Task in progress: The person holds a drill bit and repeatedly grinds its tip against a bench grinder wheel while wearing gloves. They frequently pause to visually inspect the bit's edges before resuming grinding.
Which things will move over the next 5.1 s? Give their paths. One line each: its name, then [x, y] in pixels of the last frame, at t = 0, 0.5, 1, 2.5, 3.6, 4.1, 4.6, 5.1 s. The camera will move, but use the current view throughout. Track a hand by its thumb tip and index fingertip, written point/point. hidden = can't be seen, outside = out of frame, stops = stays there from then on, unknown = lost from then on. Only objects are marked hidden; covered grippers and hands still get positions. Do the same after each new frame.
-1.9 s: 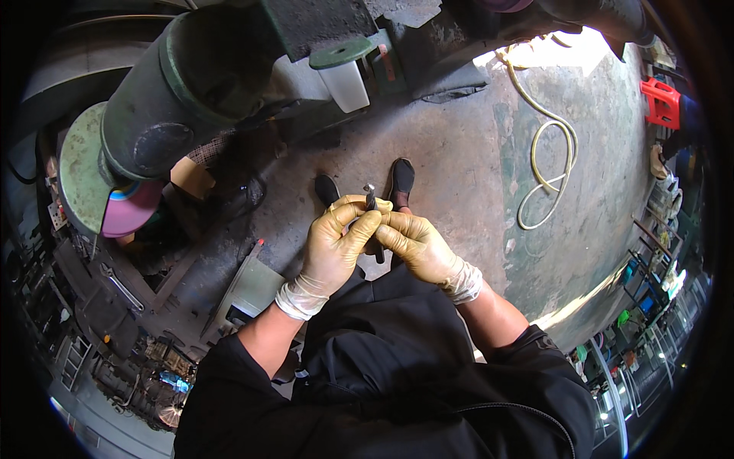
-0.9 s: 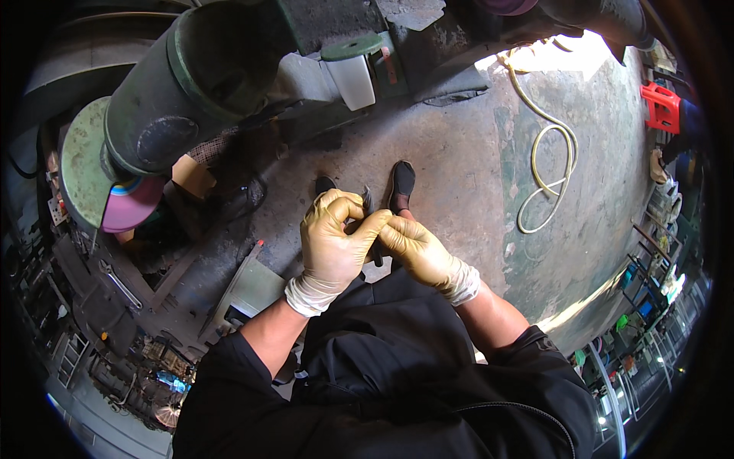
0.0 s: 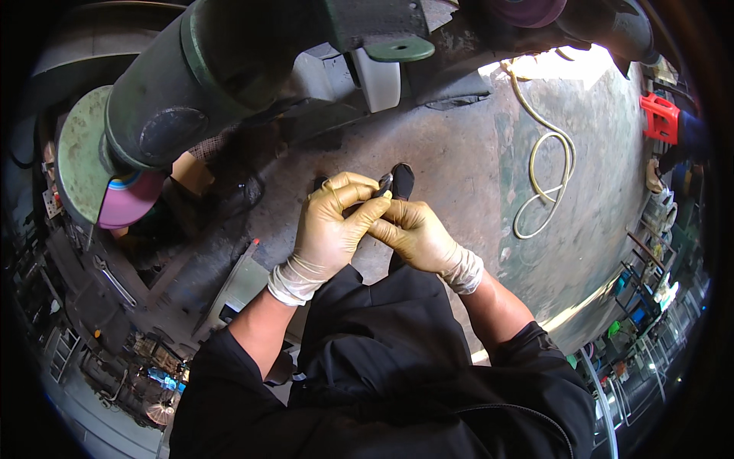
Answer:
dark steel twist drill bit: [377, 193] [349, 152] [349, 139] [355, 138] [364, 161] [351, 151] [352, 145] [353, 139]
left hand: [381, 203]/[380, 200] [356, 157]/[356, 139] [350, 142]/[354, 127] [352, 140]/[359, 134] [362, 171]/[370, 154] [363, 156]/[361, 140] [362, 149]/[358, 136] [358, 142]/[357, 129]
right hand: [369, 225]/[363, 221] [338, 171]/[337, 171] [328, 156]/[331, 150] [331, 155]/[333, 142] [345, 184]/[345, 166] [339, 169]/[341, 164] [337, 162]/[337, 163] [334, 157]/[335, 156]

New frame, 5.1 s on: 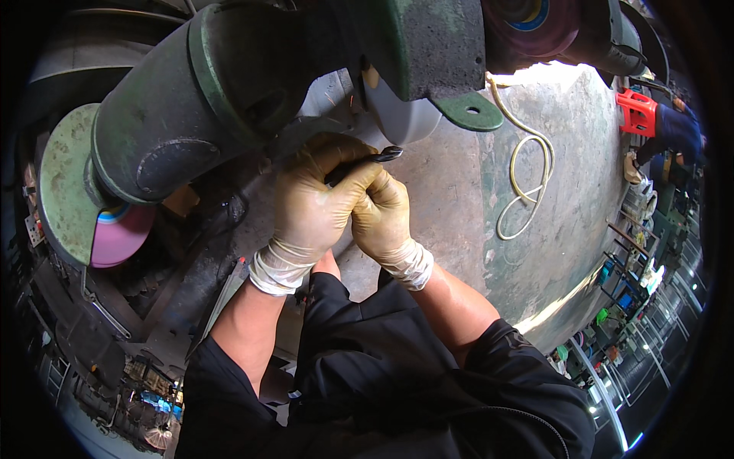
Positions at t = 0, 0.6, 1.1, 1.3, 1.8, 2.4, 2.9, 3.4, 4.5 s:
dark steel twist drill bit: [361, 164] [360, 164] [360, 162] [372, 180] [444, 340] outside outside outside [233, 415]
left hand: [368, 168]/[367, 155] [370, 168]/[367, 163] [371, 170]/[366, 163] [378, 188]/[377, 173] [438, 324]/[458, 318] [531, 458]/outside outside outside [232, 406]/[235, 400]
right hand: [342, 183]/[341, 181] [341, 186]/[337, 179] [342, 189]/[336, 176] [349, 202]/[344, 197] [391, 302]/[389, 291] outside/[467, 451] outside/[497, 444] outside/[458, 458] [283, 379]/[272, 365]

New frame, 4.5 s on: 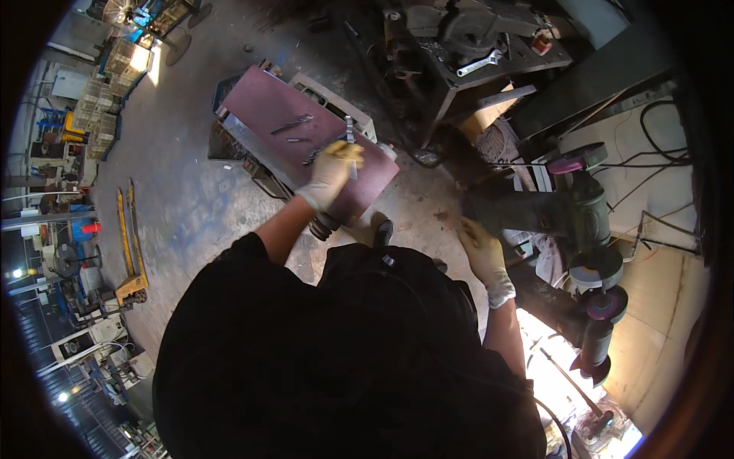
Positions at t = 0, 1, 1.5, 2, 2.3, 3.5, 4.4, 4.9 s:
dark steel twist drill bit: [351, 147] [341, 142] [344, 143] [333, 143] [333, 136] [316, 131] hidden hidden
dark steel twist drill bit: hidden hidden hidden [351, 170] [351, 170] [346, 157] [525, 298] [521, 313]
left hand: [358, 149]/[360, 153] [337, 149]/[339, 146] [339, 149]/[341, 144] [334, 148]/[328, 147] [330, 140]/[328, 139] [340, 160]/[338, 155] [552, 297]/[567, 285] [551, 323]/[550, 325]
right hand: [464, 236]/[466, 225] [478, 291]/[479, 290] [471, 245]/[471, 249] [489, 287]/[487, 294] [483, 297]/[481, 305] [477, 309]/[477, 315] [529, 311]/[528, 305] [517, 321]/[510, 313]

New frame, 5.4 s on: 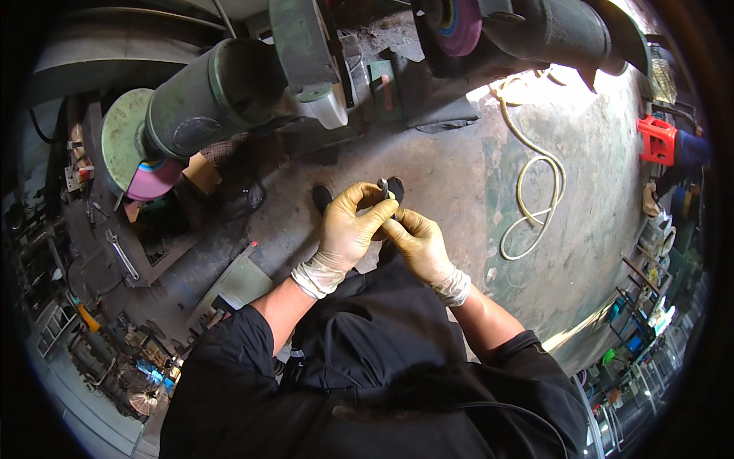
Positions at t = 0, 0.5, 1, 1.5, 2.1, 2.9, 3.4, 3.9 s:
dark steel twist drill bit: [387, 204] [360, 202] [355, 197] [340, 165] [342, 155] [348, 157] [350, 157] [340, 155]
left hand: [390, 206]/[389, 196] [357, 199]/[357, 198] [350, 190]/[355, 187] [334, 166]/[335, 158] [333, 155]/[332, 148] [335, 157]/[342, 159] [338, 159]/[344, 159] [333, 154]/[331, 146]
right hand: [385, 223]/[378, 223] [353, 220]/[344, 225] [343, 208]/[338, 206] [324, 180]/[321, 181] [318, 168]/[316, 170] [323, 180]/[323, 179] [325, 177]/[327, 181] [321, 169]/[320, 170]

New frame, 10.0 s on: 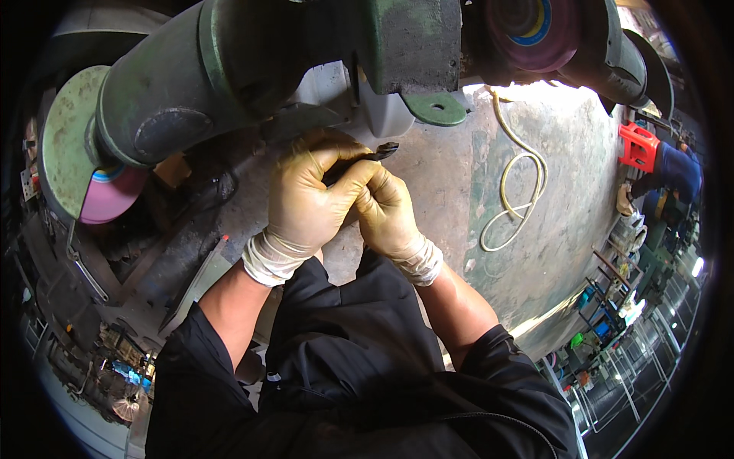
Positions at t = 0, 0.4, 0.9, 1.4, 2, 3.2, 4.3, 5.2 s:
dark steel twist drill bit: [360, 161] [362, 157] [367, 157] [369, 154] [363, 157] [371, 154] [475, 379] [551, 438]
left hand: [369, 167]/[361, 155] [369, 165]/[362, 156] [368, 165]/[366, 165] [369, 162]/[366, 165] [370, 165]/[361, 153] [371, 163]/[366, 166] [481, 403]/[499, 404] [547, 453]/outside
right hand: [347, 183]/[341, 178] [348, 182]/[339, 176] [348, 188]/[340, 187] [349, 187]/[340, 184] [349, 180]/[341, 177] [350, 186]/[341, 185] [445, 388]/[430, 364] [511, 442]/[496, 429]

